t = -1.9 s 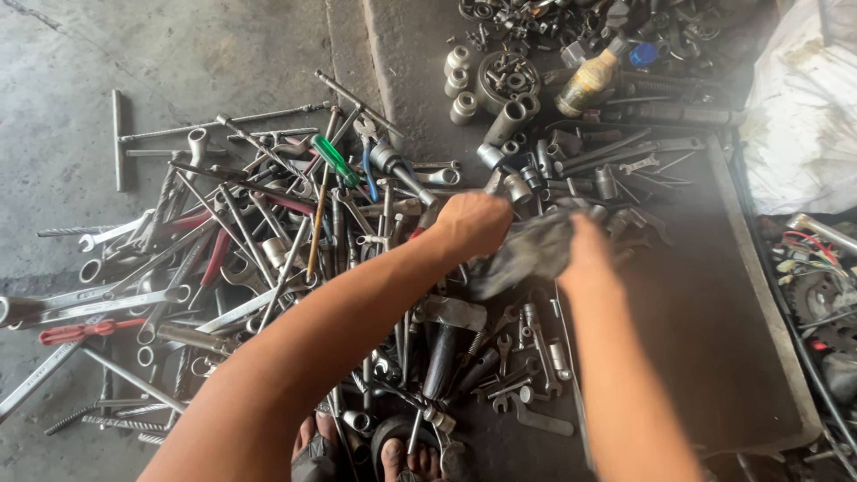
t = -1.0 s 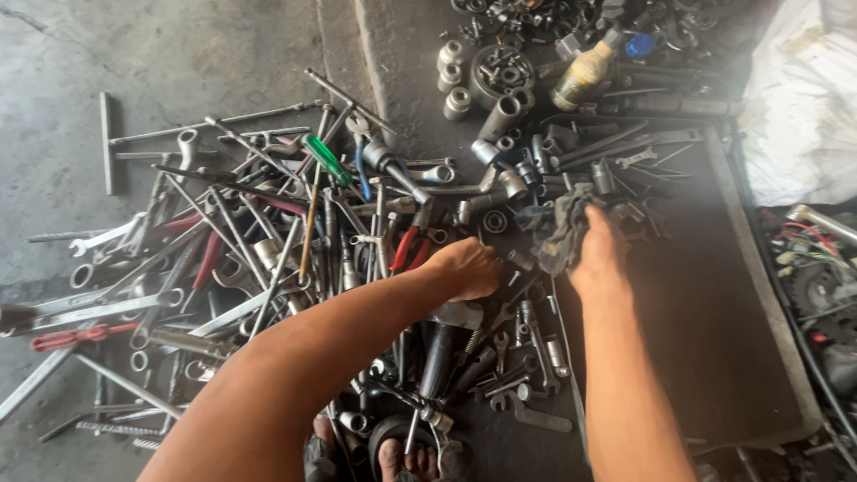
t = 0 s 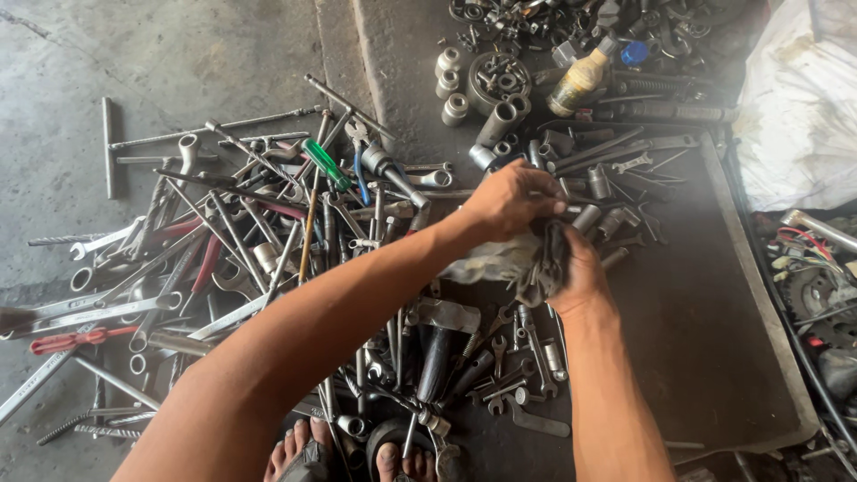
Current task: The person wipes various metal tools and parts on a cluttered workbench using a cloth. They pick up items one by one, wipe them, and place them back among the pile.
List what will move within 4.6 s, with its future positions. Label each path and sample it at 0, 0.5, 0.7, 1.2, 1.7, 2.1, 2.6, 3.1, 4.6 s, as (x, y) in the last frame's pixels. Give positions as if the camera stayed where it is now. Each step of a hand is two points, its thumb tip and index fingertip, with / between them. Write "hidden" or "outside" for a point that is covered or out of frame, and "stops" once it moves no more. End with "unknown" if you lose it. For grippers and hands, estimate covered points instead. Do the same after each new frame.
dirty checkered cloth: (528, 261) (502, 250) (499, 252) (495, 280) (469, 270) (472, 278) (520, 254) (507, 259) (551, 242)
left hand: (566, 209)/(564, 204) (527, 197)/(540, 189) (538, 182)/(532, 184) (503, 147)/(501, 148) (514, 155)/(505, 157) (523, 213)/(521, 206) (493, 218)/(489, 222) (509, 192)/(517, 200) (446, 231)/(445, 221)
right hand: (563, 222)/(543, 218) (543, 214)/(528, 218) (555, 203)/(534, 201) (535, 236)/(521, 239) (509, 243)/(501, 235) (503, 246)/(496, 236) (520, 229)/(508, 233) (546, 223)/(525, 225) (589, 220)/(564, 220)

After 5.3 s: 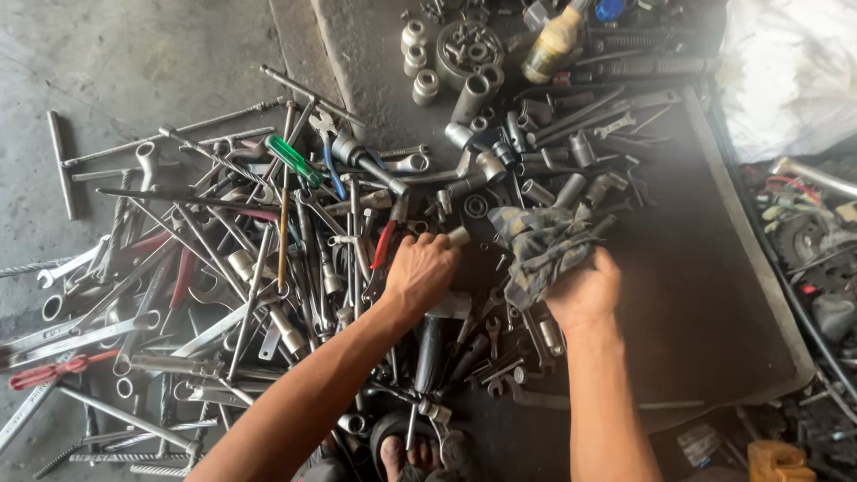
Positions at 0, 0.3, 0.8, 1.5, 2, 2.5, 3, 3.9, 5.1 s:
dirty checkered cloth: (546, 248) (529, 255) (487, 258) (538, 258) (575, 262) (574, 266) (521, 249) (505, 219) (475, 255)
red-handled pliers: (392, 234) (394, 217) (391, 210) (405, 224) stops
flat steel wrench: hidden hidden hidden hidden hidden hidden (484, 208) (466, 235) (465, 217)
left hand: (442, 262)/(447, 252) (441, 242)/(441, 248) (415, 286)/(429, 275) (497, 282)/(491, 263) (487, 275)/(490, 244) (488, 297)/(528, 289) (462, 231)/(462, 234) (460, 265)/(454, 269) (455, 263)/(443, 272)
right hand: (594, 238)/(560, 215) (577, 247)/(546, 231) (522, 256)/(508, 241) (594, 257)/(569, 239) (632, 267)/(603, 245) (635, 266)/(613, 245) (567, 242)/(548, 236) (556, 184)/(546, 186) (511, 229)/(493, 228)

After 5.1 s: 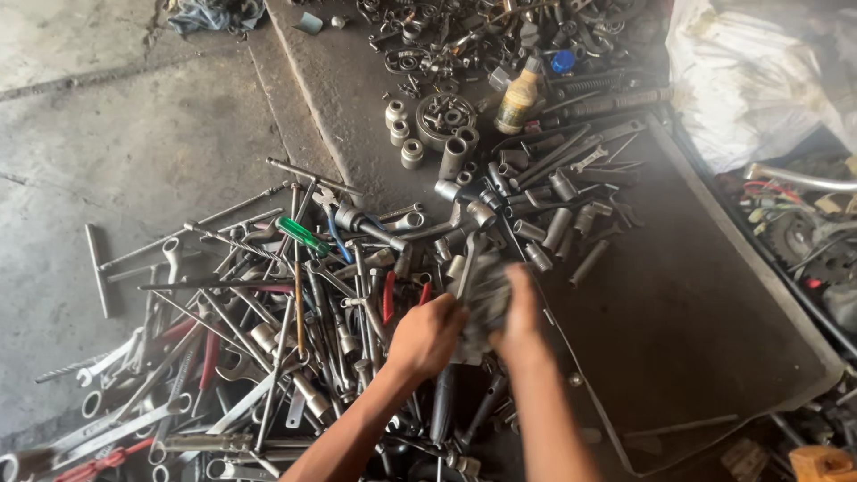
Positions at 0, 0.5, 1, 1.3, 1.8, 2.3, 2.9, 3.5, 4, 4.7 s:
dirty checkered cloth: (485, 301) (461, 324) (470, 326) (506, 331) (476, 324) (523, 306) (578, 238) (564, 181) (533, 239) (475, 270)
flat steel wrench: (467, 268) (480, 258) (488, 222) (523, 279) (488, 226) hidden hidden hidden hidden hidden
left hand: (464, 312)/(455, 322) (491, 247)/(486, 251) (493, 208)/(494, 200) (514, 297)/(527, 287) (494, 232)/(495, 232) (546, 277)/(541, 272) (566, 208)/(535, 189) (565, 166)/(559, 170) (479, 199)/(470, 207) (388, 231)/(381, 229)
right hand: (515, 271)/(498, 273) (484, 288)/(477, 285) (515, 283)/(499, 285) (533, 277)/(522, 276) (495, 294)/(485, 298) (558, 255)/(544, 251) (632, 186)/(620, 182) (601, 110)/(596, 122) (584, 212)/(576, 217) (591, 249)/(591, 240)

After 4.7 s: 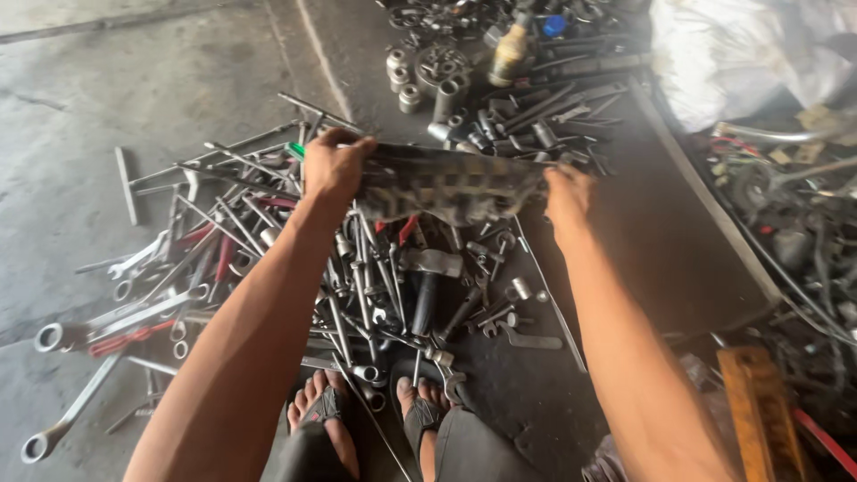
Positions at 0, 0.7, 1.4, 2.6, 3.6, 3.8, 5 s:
dirty checkered cloth: (449, 185) (467, 157) (520, 164) (466, 219) (458, 208) (455, 223) (490, 187)
left hand: (373, 138)/(367, 141) (447, 118)/(453, 123) (461, 232)/(462, 224) (440, 191)/(439, 190) (434, 191)/(438, 184) (443, 206)/(452, 201) (464, 152)/(450, 166)
right hand: (549, 171)/(551, 166) (523, 152)/(497, 148) (542, 151)/(519, 138) (476, 186)/(465, 193) (478, 184)/(461, 193) (460, 190)/(454, 193) (523, 168)/(514, 160)

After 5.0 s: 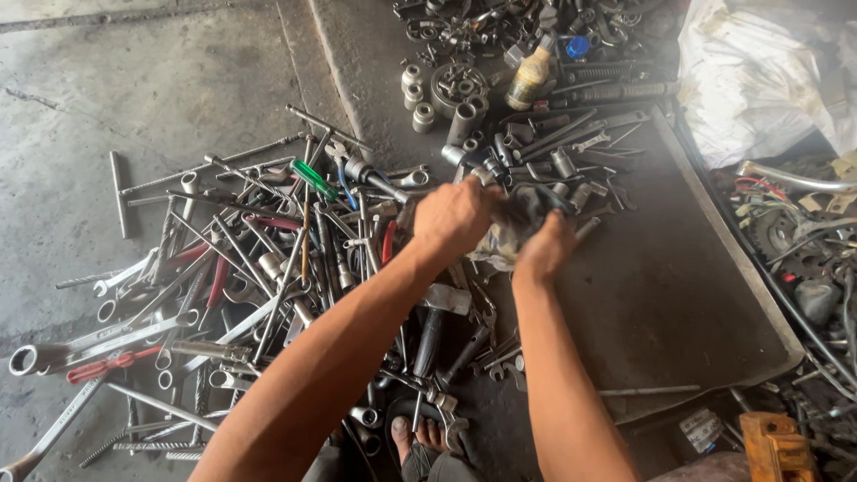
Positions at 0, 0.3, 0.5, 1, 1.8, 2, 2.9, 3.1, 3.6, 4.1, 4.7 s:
dirty checkered cloth: (516, 225) (497, 275) (476, 270) (488, 284) (557, 226) (504, 244) (403, 208) (404, 213) (410, 205) (420, 213) (473, 196)
left hand: (493, 189)/(475, 201) (516, 216)/(501, 216) (498, 201)/(479, 235) (451, 187)/(435, 211) (459, 277)/(453, 272) (488, 268)/(474, 244) (409, 176)/(394, 194) (410, 181)/(394, 192) (416, 181)/(399, 191) (427, 182)/(417, 190) (458, 152)/(459, 161)
right hand: (555, 210)/(546, 198) (518, 219)/(494, 218) (511, 213)/(506, 228) (524, 251)/(502, 256) (571, 209)/(574, 204) (518, 214)/(508, 216) (466, 242)/(469, 237) (433, 262)/(434, 250) (425, 281)/(437, 277) (427, 282)/(440, 278) (459, 217)/(451, 243)

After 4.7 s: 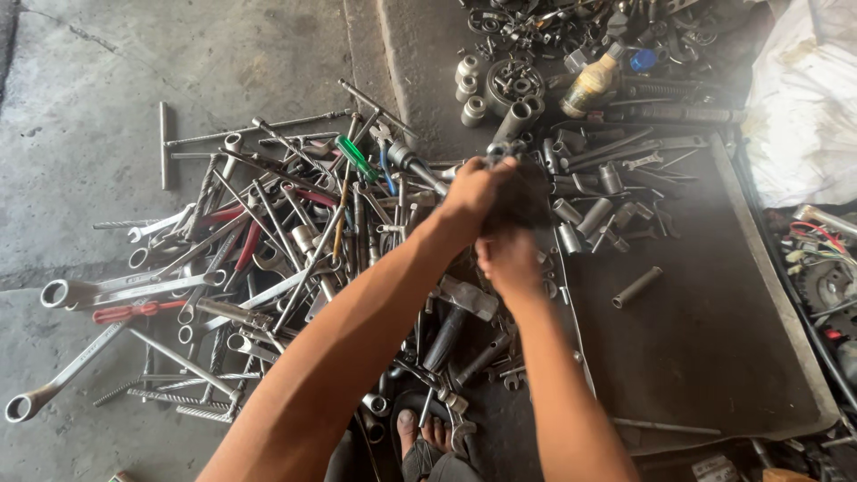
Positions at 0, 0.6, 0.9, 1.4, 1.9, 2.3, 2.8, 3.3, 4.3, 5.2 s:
dirty checkered cloth: (517, 198) (513, 230) (511, 229) (527, 236) (514, 249) (468, 239) (513, 266) (457, 235) (506, 253) (520, 159)
L-shaped steel hex key: hidden (535, 197) (527, 200) (549, 206) (557, 211) (602, 206) (553, 188) (590, 178) (543, 207) hidden
left hand: (510, 151)/(508, 160) (523, 188)/(523, 190) (510, 171)/(511, 178) (544, 188)/(544, 183) (563, 168)/(549, 202) (502, 164)/(500, 169) (547, 150)/(543, 184) (475, 149)/(475, 160) (533, 162)/(522, 169) (523, 133)/(515, 119)
right hand: (501, 218)/(488, 243) (540, 210)/(539, 198) (536, 208)/(549, 211) (546, 202)/(530, 217) (556, 213)/(547, 230) (624, 237)/(622, 244) (557, 195)/(543, 216) (597, 193)/(597, 209) (546, 218)/(532, 216) (589, 193)/(582, 185)

